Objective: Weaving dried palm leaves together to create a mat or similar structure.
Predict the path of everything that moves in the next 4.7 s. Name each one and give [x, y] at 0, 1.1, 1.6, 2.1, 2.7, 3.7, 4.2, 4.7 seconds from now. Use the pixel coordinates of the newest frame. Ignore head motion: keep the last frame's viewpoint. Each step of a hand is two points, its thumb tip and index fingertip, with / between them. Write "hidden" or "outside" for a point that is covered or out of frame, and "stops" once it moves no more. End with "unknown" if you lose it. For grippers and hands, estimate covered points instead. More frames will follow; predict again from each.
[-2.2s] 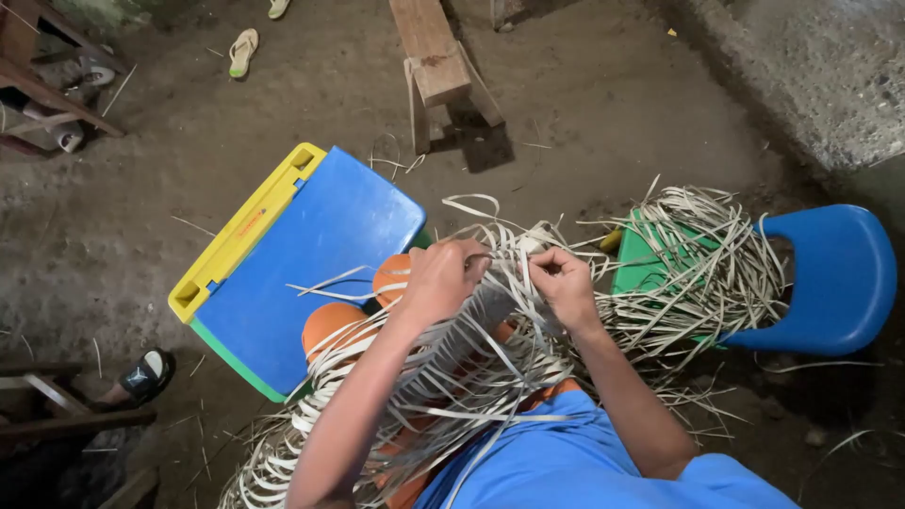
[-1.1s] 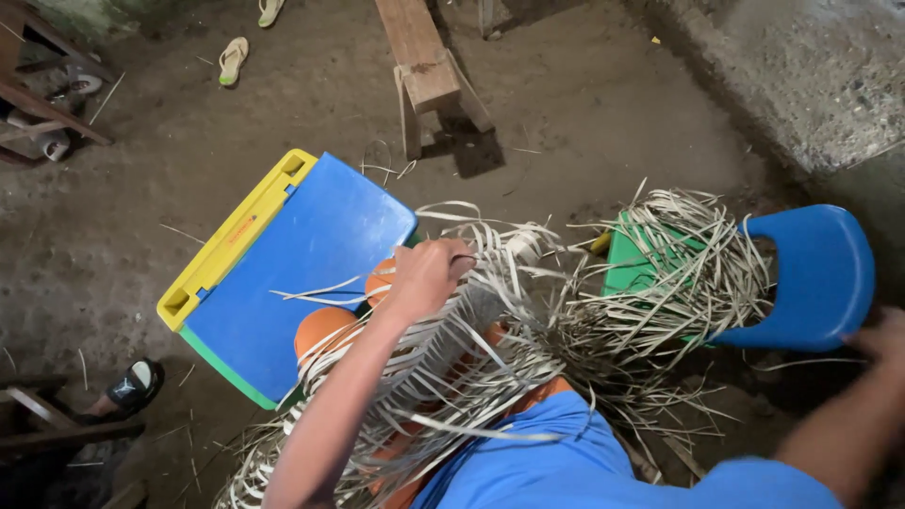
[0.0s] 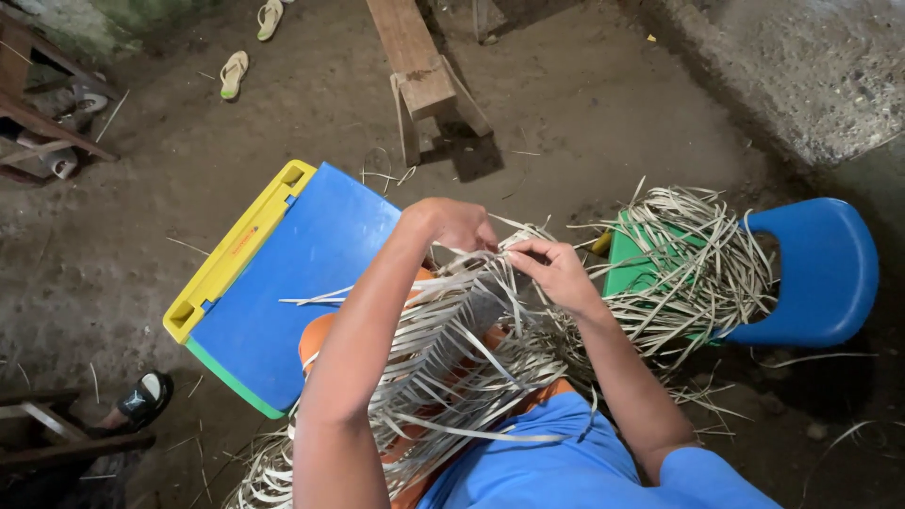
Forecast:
left hand: [476, 252]/[490, 258] [320, 84]/[303, 100] outside [48, 384]/[29, 380] [507, 234]/[499, 236] [491, 257]/[480, 255] [488, 259]/[480, 258] [510, 260]/[493, 258]

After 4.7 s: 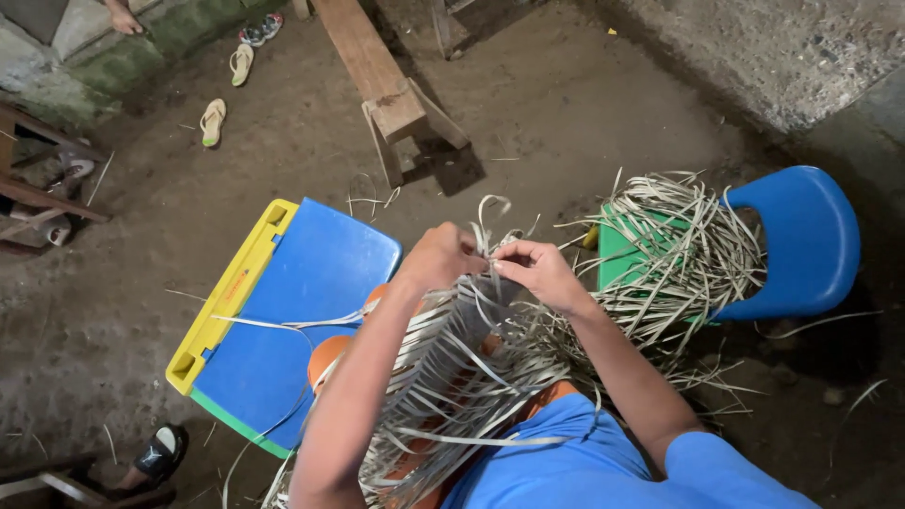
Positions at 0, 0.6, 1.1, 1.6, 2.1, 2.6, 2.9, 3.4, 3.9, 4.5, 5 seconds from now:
left hand: [489, 270]/[471, 270] [487, 262]/[463, 270] [478, 264]/[463, 271] [481, 265]/[463, 270] [480, 265]/[465, 273] [484, 268]/[472, 280] [478, 268]/[466, 271] [483, 270]/[466, 273] [482, 273]/[472, 269] [466, 270]/[464, 269] [451, 266]/[461, 267]
right hand: [496, 270]/[492, 259] [495, 269]/[494, 253] [495, 269]/[496, 252] [501, 286]/[500, 288] [507, 276]/[504, 280] [532, 214]/[524, 234] [667, 31]/[653, 36] [504, 268]/[504, 272] [483, 254]/[490, 249] [483, 250]/[483, 247] [472, 262]/[478, 249]

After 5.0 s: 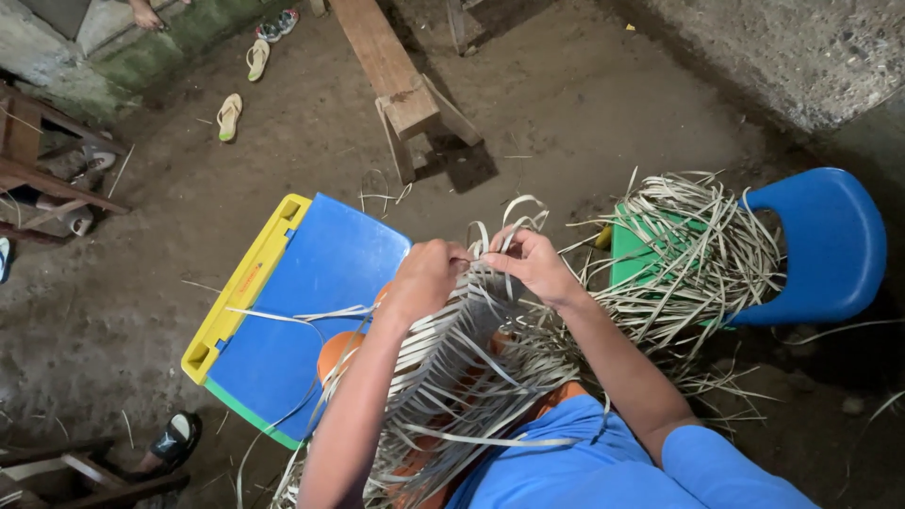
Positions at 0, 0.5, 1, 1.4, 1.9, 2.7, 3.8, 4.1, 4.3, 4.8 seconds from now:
partly woven palm leaf piece: [441, 370] [439, 372] [438, 378] [439, 381] [439, 383] [432, 384] [436, 384] [432, 387] [435, 386] [438, 382]
left hand: [461, 265]/[470, 267] [463, 265]/[474, 265] [471, 269]/[481, 269] [475, 274]/[476, 278] [477, 269]/[471, 274] [462, 270]/[465, 271] [471, 267]/[466, 277] [482, 275]/[477, 278] [472, 272]/[467, 278] [479, 275]/[476, 270]
right hand: [482, 262]/[488, 249] [488, 286]/[482, 288] [488, 281]/[485, 284] [501, 277]/[497, 286] [531, 223]/[529, 213] [483, 257]/[486, 259] [487, 296]/[488, 286] [532, 298]/[508, 273] [550, 314]/[517, 273] [496, 293]/[491, 290]

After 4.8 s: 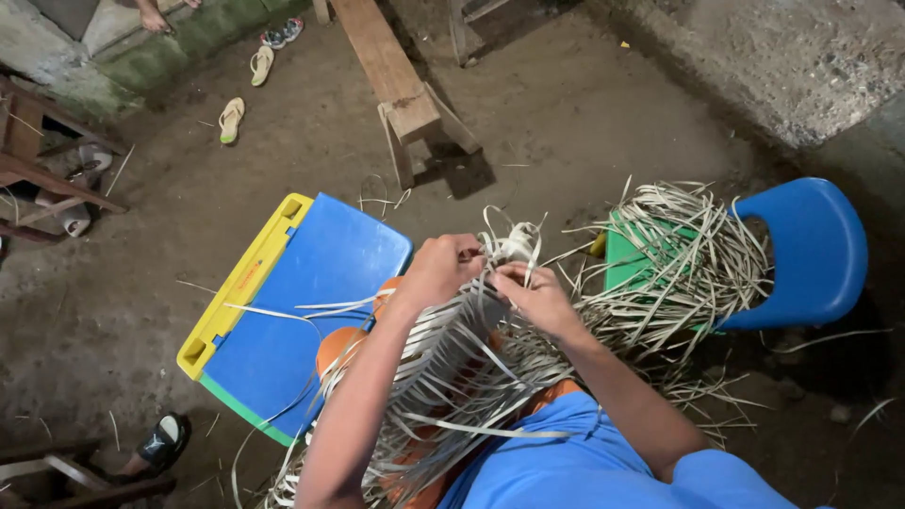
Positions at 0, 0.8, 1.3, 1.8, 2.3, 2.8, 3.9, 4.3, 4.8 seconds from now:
right hand: [496, 284]/[491, 281] [504, 247]/[506, 241] [500, 262]/[501, 259] [488, 281]/[491, 280] [541, 282]/[530, 256] [504, 280]/[504, 277] [502, 248]/[506, 248] [505, 244]/[504, 234] [499, 295]/[503, 288]

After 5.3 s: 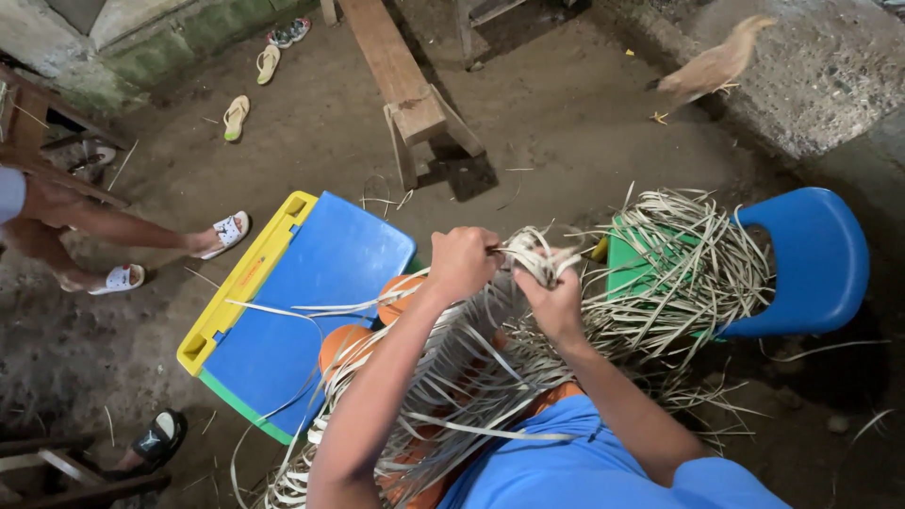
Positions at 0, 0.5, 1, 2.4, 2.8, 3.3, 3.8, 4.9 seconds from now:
partly woven palm leaf piece: [441, 368] [441, 368] [451, 365] [441, 357] [442, 362] [419, 379] [431, 377] [435, 378]
left hand: [495, 255]/[490, 265] [513, 256]/[501, 254] [503, 222]/[512, 212] [532, 37]/outside [430, 124]/[393, 95] [387, 333]/[395, 328] [406, 370]/[419, 351] [419, 267]/[413, 271]
right hand: [509, 275]/[521, 267] [507, 266]/[507, 257] [511, 274]/[515, 263] [510, 276]/[506, 272] [512, 273]/[512, 262] [517, 247]/[507, 253] [486, 247]/[486, 252] [498, 302]/[497, 298]

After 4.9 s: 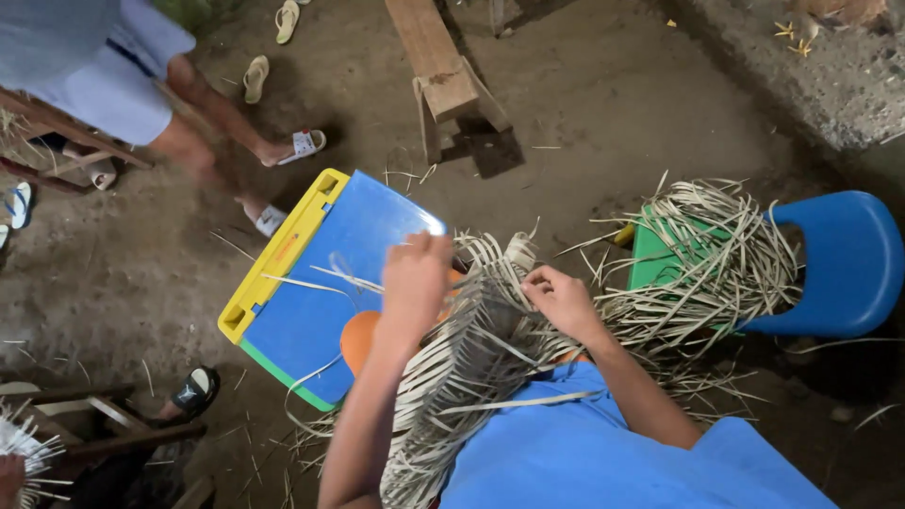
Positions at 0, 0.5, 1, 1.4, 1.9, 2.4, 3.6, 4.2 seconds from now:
left hand: [449, 253]/[443, 258] [466, 272]/[466, 267] [515, 257]/[512, 257] [526, 247]/[518, 246] [511, 211]/[509, 212] [489, 78]/[490, 79] [516, 248]/[514, 247] [515, 232]/[514, 236]
right hand: [525, 290]/[524, 287] [528, 278]/[525, 271] [525, 291]/[533, 283] [595, 253]/[595, 248] [673, 187]/[691, 178] [508, 268]/[507, 259] [517, 262]/[514, 264] [509, 266]/[510, 263]

